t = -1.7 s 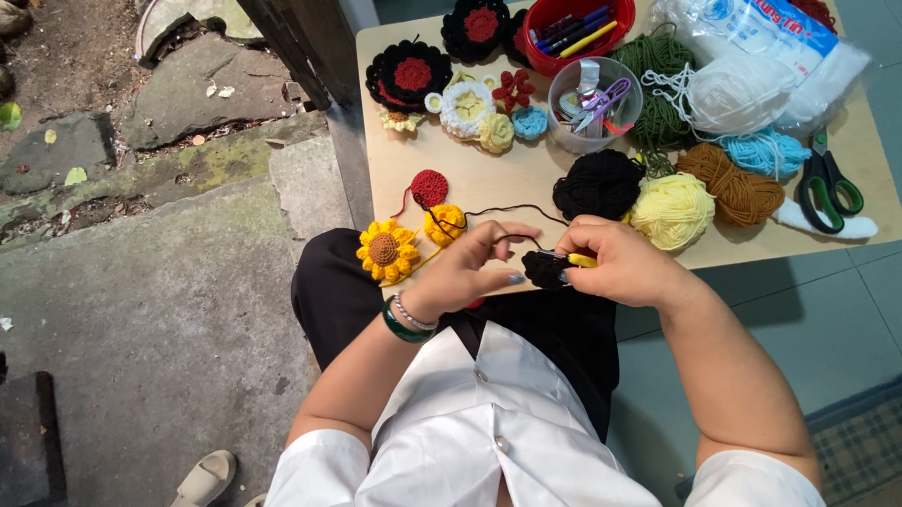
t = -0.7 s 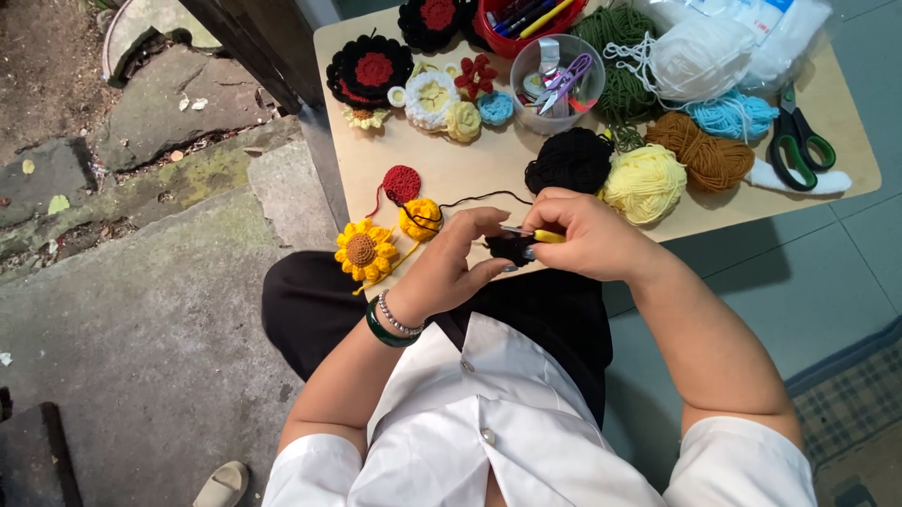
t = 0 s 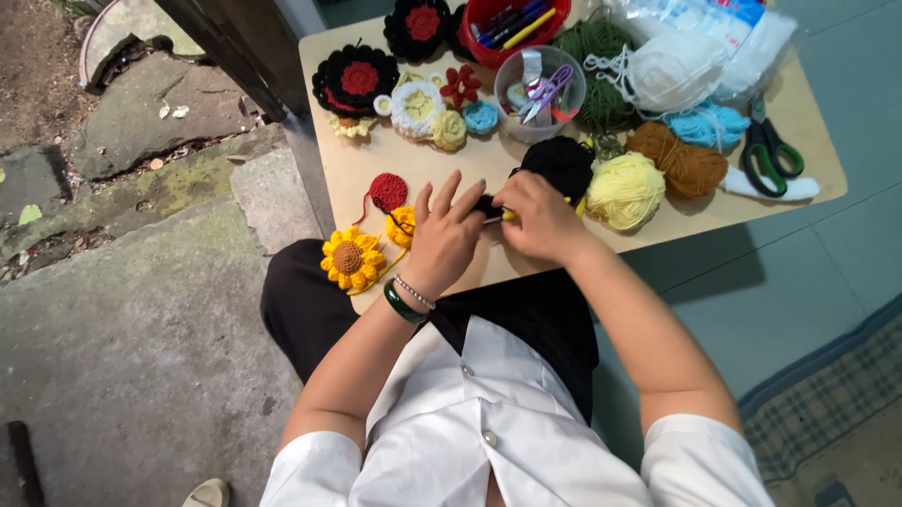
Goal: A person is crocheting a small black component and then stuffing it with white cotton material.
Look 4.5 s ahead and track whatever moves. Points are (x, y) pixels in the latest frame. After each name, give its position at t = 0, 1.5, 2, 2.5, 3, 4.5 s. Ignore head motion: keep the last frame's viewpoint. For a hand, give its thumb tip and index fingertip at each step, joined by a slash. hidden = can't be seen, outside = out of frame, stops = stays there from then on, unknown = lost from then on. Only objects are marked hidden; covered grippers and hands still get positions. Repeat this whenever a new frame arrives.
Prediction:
small black crochet piece: (488, 208) (468, 216) stops
yellow crochet hook: (509, 215) (501, 234) stops
plastic bag of cotton with blue label: (705, 24) outside outside (436, 233) (461, 322) (439, 327)
left hand: (481, 229)/(481, 219) (476, 233)/(470, 214) (514, 163)/(467, 70) (483, 242)/(466, 141) (482, 256)/(467, 211) (465, 269)/(444, 259)
right hand: (506, 220)/(496, 203) (760, 54)/(773, 47) (819, 91)/(894, 85) (650, 149)/(655, 112) (538, 222)/(541, 216) (741, 230)/(729, 233)

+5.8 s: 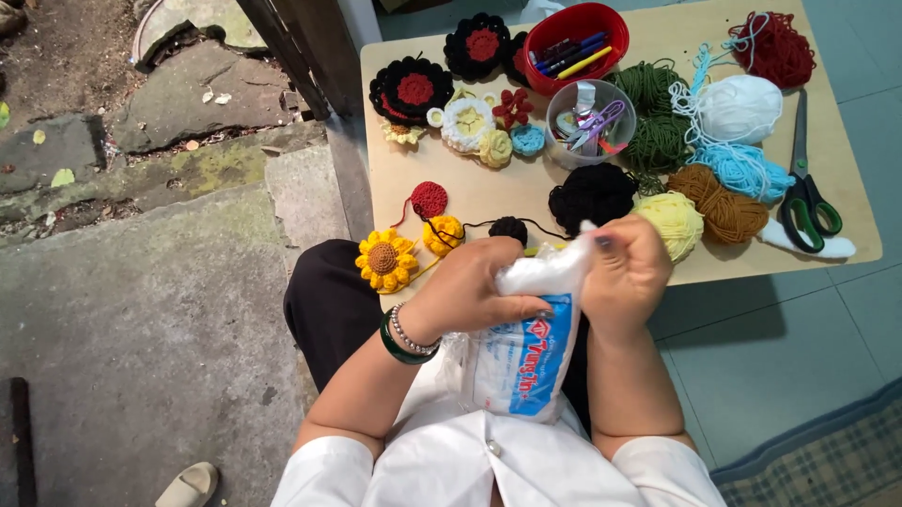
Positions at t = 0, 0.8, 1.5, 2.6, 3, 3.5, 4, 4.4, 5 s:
plastic bag of cotton with blue label: (521, 338) (537, 341) (529, 342) (533, 343) (541, 345) (550, 347) (542, 333) (533, 334) (541, 344)
white cotton wad: hidden hidden (743, 287) (658, 281) (645, 279) (628, 276) (612, 273) (591, 292) (621, 297)
left hand: (543, 310)/(526, 274) (565, 314)/(542, 276) (543, 315)/(507, 287) (542, 311)/(509, 294) (557, 317)/(524, 291) (575, 305)/(540, 297) (554, 297)/(542, 249) (533, 258)/(523, 258) (540, 261)/(528, 270)
right hand: (604, 221)/(597, 238) (601, 232)/(598, 247) (782, 247)/(757, 252) (718, 234)/(699, 234) (590, 253)/(591, 258) (647, 234)/(636, 253) (579, 267)/(602, 250) (574, 281)/(570, 289) (576, 291)/(576, 287)

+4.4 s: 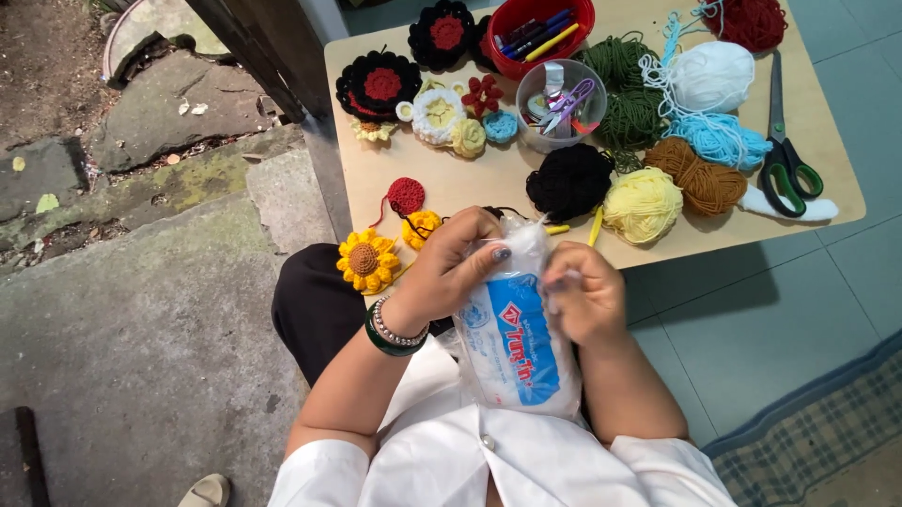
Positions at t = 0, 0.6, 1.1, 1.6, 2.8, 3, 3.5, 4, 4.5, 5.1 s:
small black crochet piece: (490, 214) (490, 214) (490, 214) (490, 214) (490, 214) (490, 214) (490, 214) (490, 214) (490, 214) (470, 218)
plastic bag of cotton with blue label: (517, 327) (527, 336) (529, 336) (536, 344) (541, 342) (545, 345) (585, 299) (648, 76) stops
white cotton wad: (569, 280) (599, 284) (626, 287) (603, 272) (620, 248) (644, 243) (892, 249) (715, 234) (559, 232) (552, 222)
left hand: (507, 251)/(499, 251) (515, 253)/(505, 263) (528, 305)/(516, 265) (538, 317)/(531, 269) (541, 311)/(530, 274) (550, 310)/(535, 277) (570, 245)/(561, 227) (564, 74)/(556, 74) (480, 252)/(478, 245) (462, 225)/(463, 217)
right hand: (551, 270)/(548, 279) (556, 279)/(556, 276) (596, 267)/(587, 266) (579, 250)/(572, 256) (582, 224)/(587, 237) (608, 213)/(611, 228) outside (730, 209)/(737, 196) (578, 244)/(597, 215) (565, 234)/(589, 184)

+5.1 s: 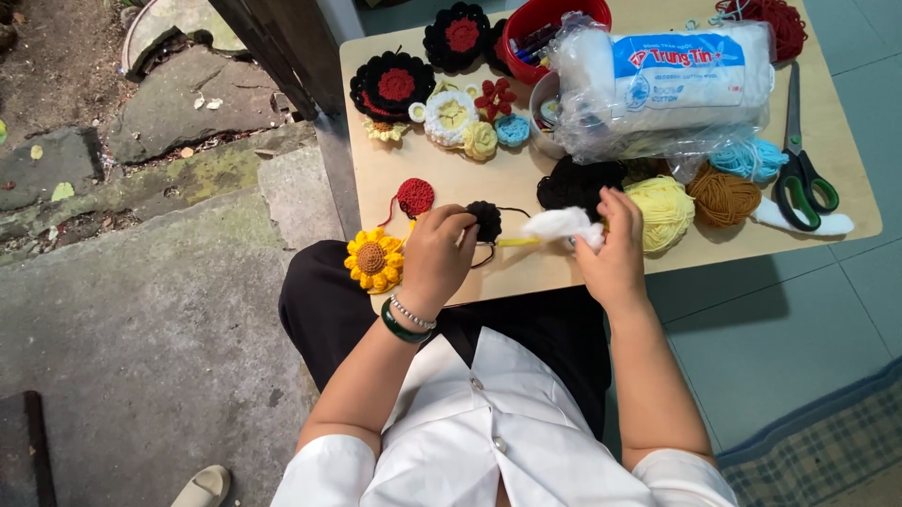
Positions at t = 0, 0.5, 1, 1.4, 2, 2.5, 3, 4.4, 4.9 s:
small black crochet piece: (483, 221) (456, 205) (448, 219) (456, 206) (480, 221) (489, 221) (492, 217) (493, 212) (484, 197)
white cotton wad: (564, 227) (561, 209) (554, 215) (548, 221) (556, 215) stops
left hand: (473, 227)/(474, 219) (448, 197)/(455, 192) (435, 207)/(445, 207) (445, 213)/(454, 205) (477, 220)/(484, 212) (477, 218)/(485, 204) (478, 217)/(481, 196) (504, 225)/(492, 187) (481, 205)/(476, 176)
right hand: (577, 240)/(603, 190) (608, 188)/(606, 172) (571, 226)/(580, 188) (581, 242)/(578, 228) (495, 219)/(492, 209) (515, 228)/(498, 215) (500, 244)/(493, 224) (513, 211)/(500, 189) (622, 199)/(614, 180)

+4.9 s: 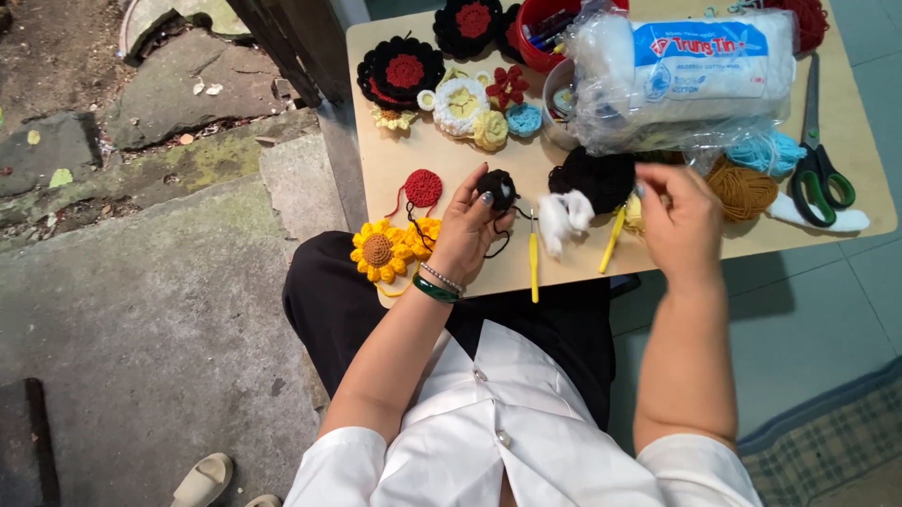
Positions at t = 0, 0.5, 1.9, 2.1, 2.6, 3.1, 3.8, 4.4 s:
small black crochet piece: (496, 190) (493, 202) (506, 228) (511, 232) (506, 217) stops
left hand: (491, 198)/(485, 168) (470, 187)/(488, 174) (480, 190)/(517, 210) (492, 194)/(517, 212) (484, 188)/(521, 200) (494, 194)/(523, 208) (497, 190)/(502, 210) (493, 191)/(499, 210)
right hand: (635, 194)/(628, 175) (589, 212)/(590, 202) (515, 227)/(523, 208) (510, 219)/(525, 191) (524, 233)/(513, 214) (532, 218)/(526, 213) (541, 212)/(533, 209) (543, 217)/(535, 199)

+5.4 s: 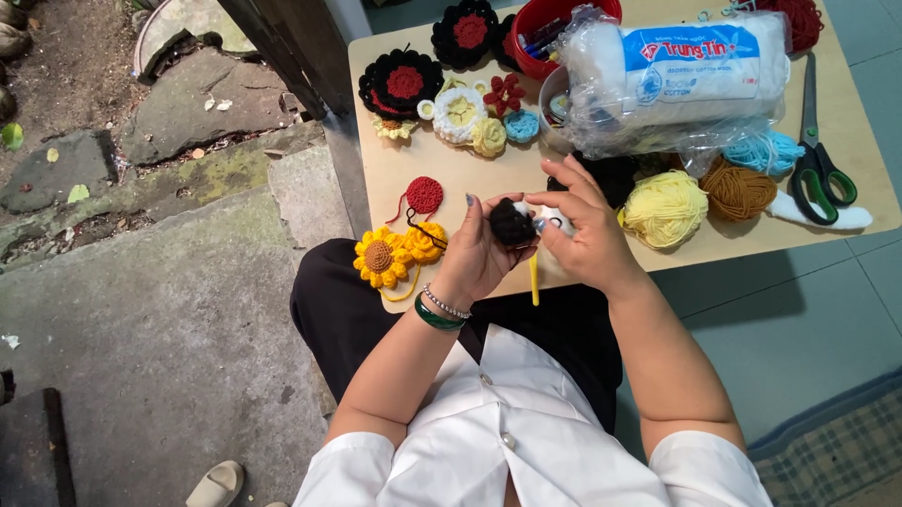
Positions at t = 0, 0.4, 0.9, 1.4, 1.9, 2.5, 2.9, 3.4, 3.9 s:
white cotton wad: (551, 223) (556, 239) (556, 223) (564, 215) (545, 208) (639, 180) (708, 95) (702, 55) (690, 63)
small white cotton tuft: hidden hidden hidden hidden hidden (486, 170) (535, 100) hidden hidden
left hand: (474, 196)/(519, 196) (501, 214)/(513, 204) (479, 210)/(498, 201) (501, 232)/(510, 193) (535, 209)/(531, 201) (472, 173)/(469, 173) (512, 115)/(521, 94) (596, 81)/(574, 56) (604, 76)/(566, 105)
right hand: (536, 226)/(529, 204) (533, 242)/(525, 240) (557, 232)/(567, 218) (563, 214)/(581, 201) (546, 204)/(564, 186) (654, 188)/(667, 178) (728, 124)/(737, 106) (715, 85)/(724, 66) (708, 85)/(712, 63)

